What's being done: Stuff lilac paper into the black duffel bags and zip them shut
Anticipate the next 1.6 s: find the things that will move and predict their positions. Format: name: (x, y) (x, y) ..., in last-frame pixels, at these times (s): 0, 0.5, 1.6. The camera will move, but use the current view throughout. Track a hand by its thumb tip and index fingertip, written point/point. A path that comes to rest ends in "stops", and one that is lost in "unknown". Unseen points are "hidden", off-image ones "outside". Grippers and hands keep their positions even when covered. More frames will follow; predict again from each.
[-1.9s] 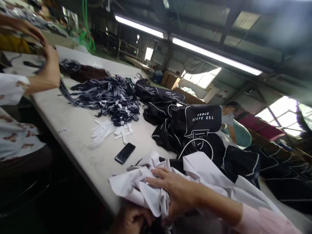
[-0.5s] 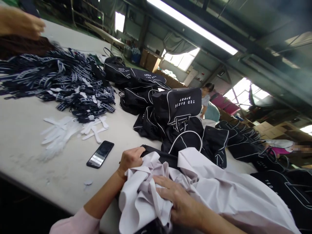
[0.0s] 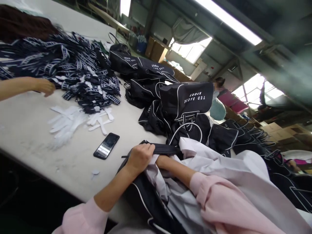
black duffel bag with white piping: (154, 192) (153, 199) (149, 194)
crumpled lilac paper sheet: (185, 194) (187, 195) (180, 179)
left hand: (148, 150)/(152, 153) (149, 194)/(149, 186) (117, 154)/(119, 151)

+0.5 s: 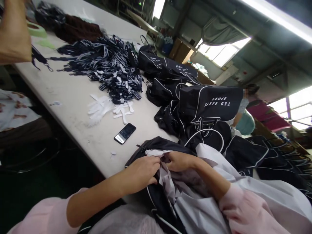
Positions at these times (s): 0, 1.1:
black duffel bag with white piping: (161, 185) (159, 179)
crumpled lilac paper sheet: (195, 192) (191, 174)
left hand: (158, 180)/(159, 174) (136, 139)/(137, 137)
right hand: (163, 166)/(156, 158) (145, 167)/(140, 171)

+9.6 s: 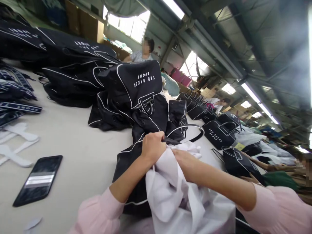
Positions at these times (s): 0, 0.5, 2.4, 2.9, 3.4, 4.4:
black duffel bag with white piping: (146, 179) (141, 171) (141, 188) (126, 193) (144, 184) (168, 184)
crumpled lilac paper sheet: (183, 192) (152, 183) (161, 174) (152, 169) (160, 167) (159, 162)
left hand: (162, 145)/(163, 145) (125, 155)/(125, 156) (150, 192)/(151, 191) (142, 190)/(136, 196) (143, 183)/(141, 187) (160, 195)/(161, 195)
right hand: (171, 168)/(164, 163) (137, 159)/(135, 162) (154, 173)/(152, 179) (137, 180)/(135, 187) (143, 192)/(138, 194) (155, 185)/(150, 186)

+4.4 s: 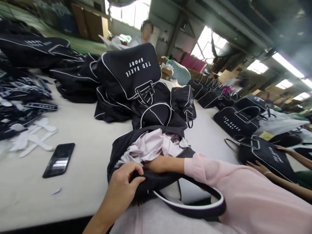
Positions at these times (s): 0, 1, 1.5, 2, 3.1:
black duffel bag with white piping: (151, 168) (157, 162) (170, 160) (178, 156) (178, 158)
crumpled lilac paper sheet: (149, 148) (162, 160) (179, 157) (181, 157) (184, 165)
left hand: (142, 177)/(142, 177) (151, 148)/(156, 148) unknown
right hand: (145, 169)/(140, 170) (156, 152)/(153, 149) (191, 147)/(192, 143) (185, 161)/(187, 160) (189, 155)/(190, 148)

